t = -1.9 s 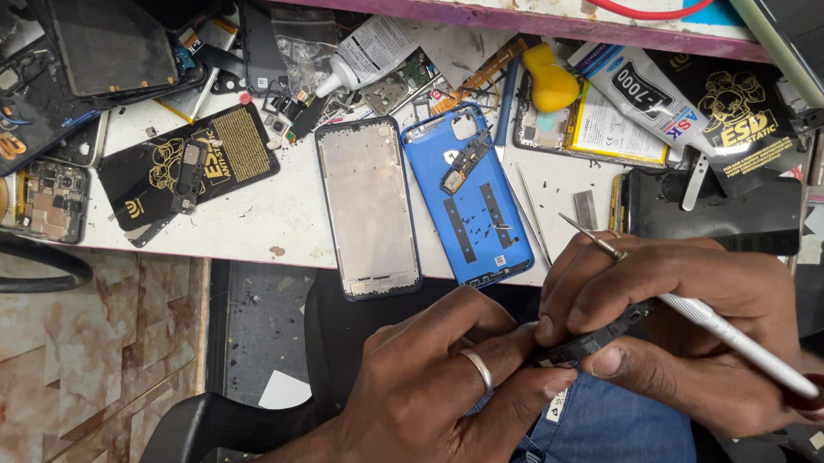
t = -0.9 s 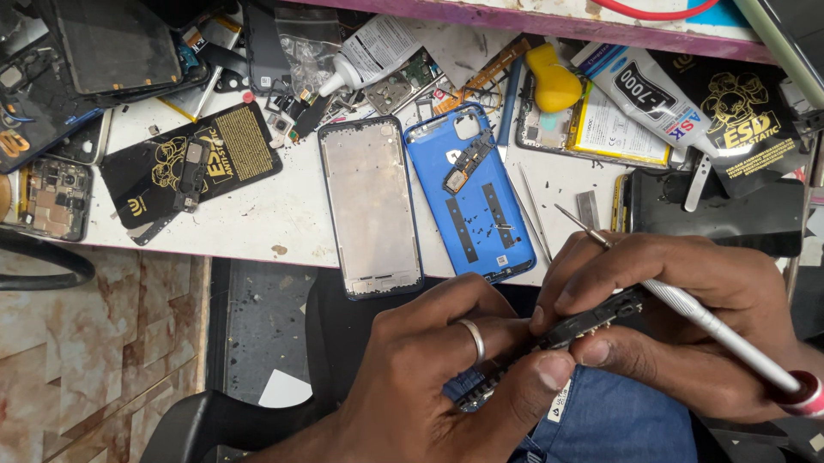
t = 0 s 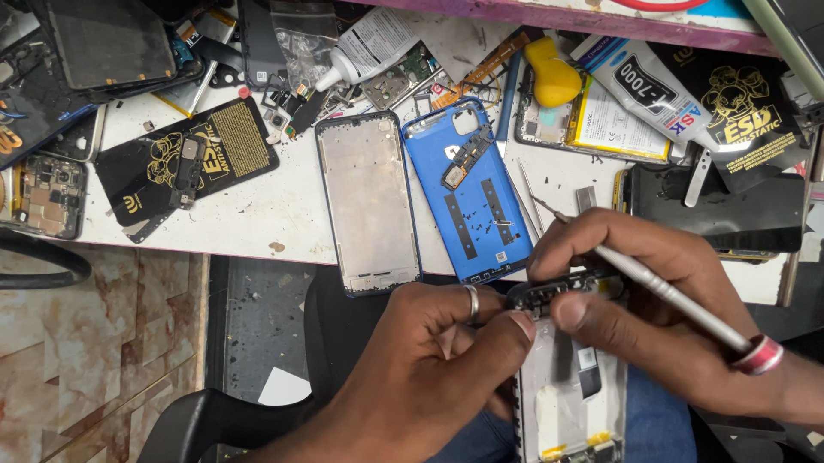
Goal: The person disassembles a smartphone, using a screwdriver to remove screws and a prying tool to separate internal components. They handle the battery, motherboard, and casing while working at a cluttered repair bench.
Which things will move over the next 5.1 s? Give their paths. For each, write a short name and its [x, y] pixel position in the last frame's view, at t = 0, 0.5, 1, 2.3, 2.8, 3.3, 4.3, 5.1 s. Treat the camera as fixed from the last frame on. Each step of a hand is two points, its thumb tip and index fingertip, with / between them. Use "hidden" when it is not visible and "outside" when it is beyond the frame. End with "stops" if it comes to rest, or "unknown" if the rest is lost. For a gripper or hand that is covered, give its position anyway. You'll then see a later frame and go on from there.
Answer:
opened smartphone chassis: [569, 379] [565, 362] [554, 363] [565, 361] [570, 357] [574, 356] stops
silver screwdriver with red cap: [654, 283] [732, 248] [698, 346] [704, 305] [711, 307] [722, 300] [729, 303] [743, 327]
left hand: [522, 331]/[525, 365] [511, 300]/[537, 325] [502, 290]/[528, 326] [541, 359]/[553, 338] [545, 362]/[556, 349] [543, 364]/[548, 362] [539, 368]/[544, 355] [546, 362]/[551, 353]
right hand: [562, 307]/[553, 278] [652, 244]/[636, 233] [585, 370]/[564, 348] [610, 328]/[579, 314] [624, 318]/[595, 296] [647, 307]/[611, 282] [655, 311]/[614, 290] [684, 313]/[644, 274]

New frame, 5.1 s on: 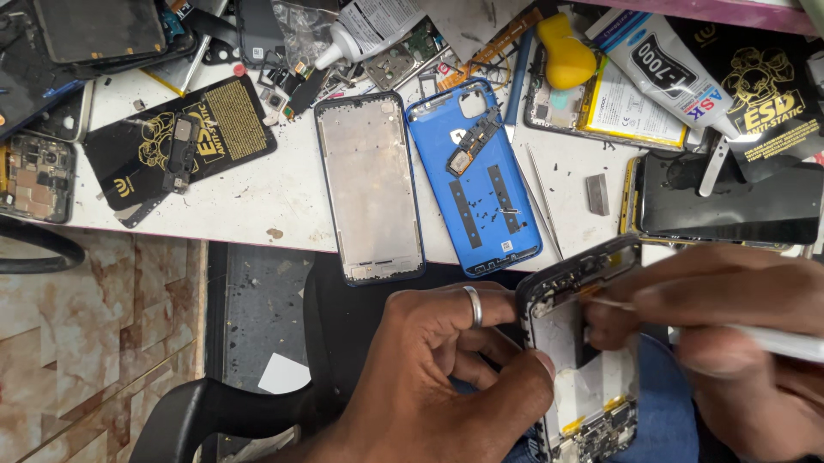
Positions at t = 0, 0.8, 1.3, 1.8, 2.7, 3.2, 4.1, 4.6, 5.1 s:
opened smartphone chassis: [583, 360] [597, 372] [578, 362] [572, 350] [563, 385] [556, 384] [543, 394] [548, 392] [550, 394]
silver screwdriver with red cap: [766, 338] [691, 279] [683, 281] [698, 269] [731, 271] [727, 289] [721, 338] [724, 332] [719, 331]
left hand: [549, 364]/[555, 354] [543, 331]/[564, 359] [551, 346]/[557, 353] [538, 334]/[540, 346] [535, 330]/[515, 386] [532, 334]/[517, 387] [519, 345]/[486, 397] stops
right hand: [700, 321]/[658, 277] [590, 323]/[582, 279] [581, 329]/[584, 289] [606, 287]/[589, 243] [664, 291]/[635, 270] [649, 310]/[622, 285] [616, 350]/[605, 314] [622, 353]/[608, 311] [625, 354]/[610, 309]

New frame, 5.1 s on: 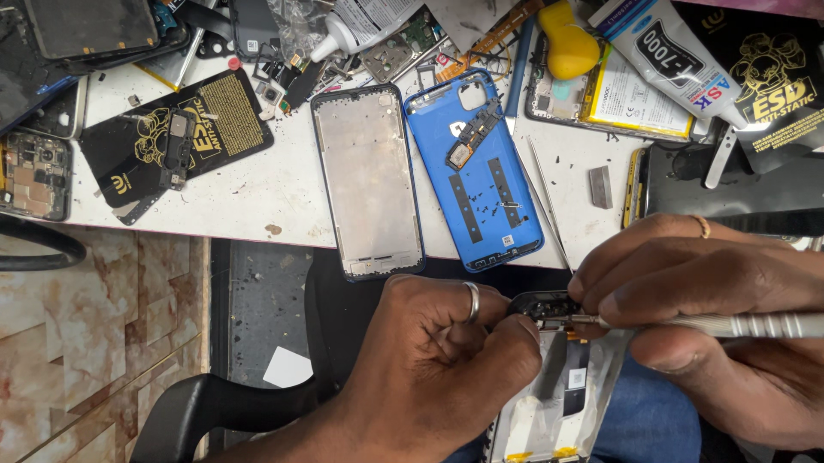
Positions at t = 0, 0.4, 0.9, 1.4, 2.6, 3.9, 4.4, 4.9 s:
opened smartphone chassis: [558, 388] [557, 391] [580, 384] [592, 393] [577, 359] [581, 355] [581, 354] [569, 356]
silver screwdriver with red cap: [740, 325] [733, 362] [760, 320] [792, 311] [683, 265] [680, 295] [669, 288] [654, 295]
left hand: [527, 335]/[497, 392] [526, 333]/[494, 391] [531, 327]/[498, 385] [543, 341]/[494, 396] [523, 329]/[537, 291] [538, 323]/[536, 268] [535, 305]/[528, 280] [528, 311]/[521, 290]
right hand: [638, 350]/[622, 301] [605, 370]/[598, 319] [647, 336]/[623, 305] [723, 331]/[668, 300] [596, 312]/[589, 260] [580, 332]/[587, 302] [570, 326]/[577, 293] [559, 333]/[565, 302]

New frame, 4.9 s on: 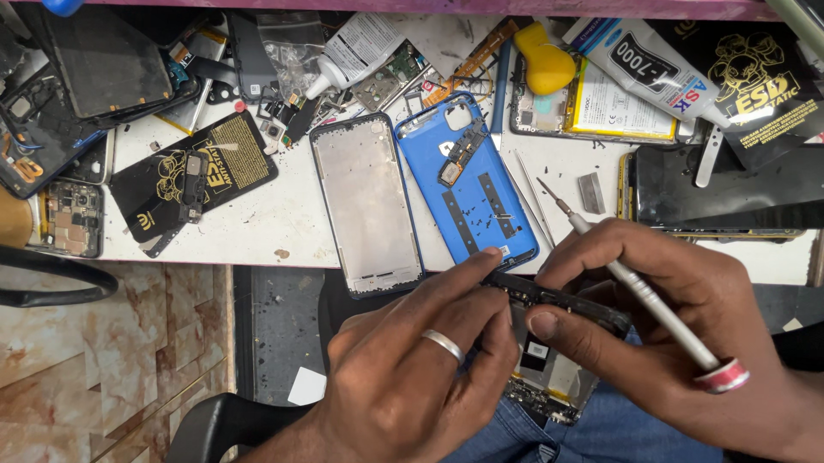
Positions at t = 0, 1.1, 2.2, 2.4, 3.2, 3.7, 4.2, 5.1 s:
opened smartphone chassis: [551, 350] [561, 348] [561, 345] [562, 346] [563, 342] stops
silver screwdriver with red cap: [633, 283] [647, 272] [646, 277] [646, 278] [645, 281] stops
left hand: [505, 310]/[493, 290] [514, 313]/[504, 294] [514, 315]/[507, 292] [513, 316]/[509, 292] [521, 324]/[507, 294] [513, 298]/[498, 263] stops
right hand: [546, 328]/[549, 297] [554, 321]/[558, 293] [554, 323]/[562, 288] [558, 324]/[561, 289] [554, 326]/[563, 294] [559, 326]/[569, 293] stops

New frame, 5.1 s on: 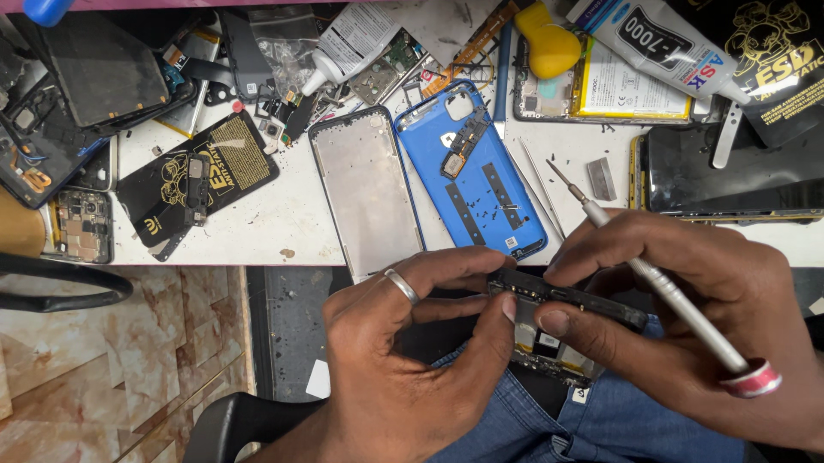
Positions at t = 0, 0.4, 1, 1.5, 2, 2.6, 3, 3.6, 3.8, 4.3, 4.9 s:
opened smartphone chassis: [560, 331] [562, 335] [566, 336] [561, 338] [561, 338] [558, 360] [556, 347] [557, 337] [557, 342] [560, 346] [561, 353]
silver screwdriver with red cap: [651, 274] [655, 279] [661, 261] [654, 286] [653, 290] [652, 252] [649, 269] [657, 298] [656, 290] [660, 272] [655, 261]
left hand: [502, 294]/[489, 254] [505, 303]/[507, 261] [503, 301]/[507, 267] [502, 310]/[508, 280] [503, 306]/[506, 279] [506, 311]/[500, 272] [503, 312]/[501, 275] [510, 311]/[501, 271] [507, 306]/[504, 270] [507, 312]/[509, 282] [503, 317]/[503, 283]
right hand: [556, 328]/[570, 289] [558, 329]/[572, 290] [564, 315]/[569, 285] [557, 335]/[566, 298] [554, 333]/[560, 295] [560, 306]/[562, 280] [557, 329]/[556, 296] [554, 338]/[561, 304] [552, 336]/[561, 298] [560, 327]/[556, 296] [563, 320]/[560, 289]

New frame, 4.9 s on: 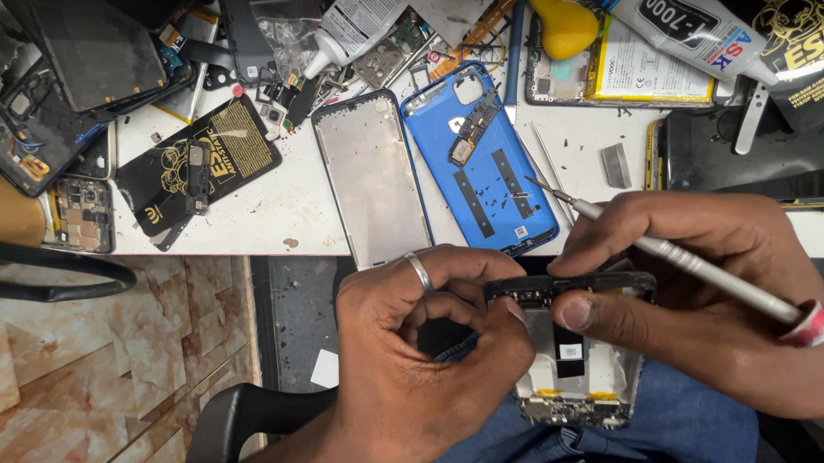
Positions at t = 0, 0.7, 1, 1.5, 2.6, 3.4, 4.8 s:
opened smartphone chassis: [574, 350] [570, 340] [568, 324] [572, 321] [583, 317] [572, 329] [535, 359]
silver screwdriver with red cap: [673, 255] [680, 248] [692, 268] [708, 294] [712, 294] [706, 277] [755, 281]
left hand: [514, 313]/[514, 278] [525, 320]/[516, 285] [537, 330]/[528, 293] [532, 348]/[533, 314] [527, 350]/[526, 317] [537, 334]/[534, 295] [493, 336]/[513, 278]
right hand: [575, 316]/[573, 283] [587, 309]/[578, 279] [592, 326]/[583, 295] [583, 336]/[589, 297] [582, 326]/[588, 290] [594, 322]/[591, 286] [741, 315]/[651, 277]

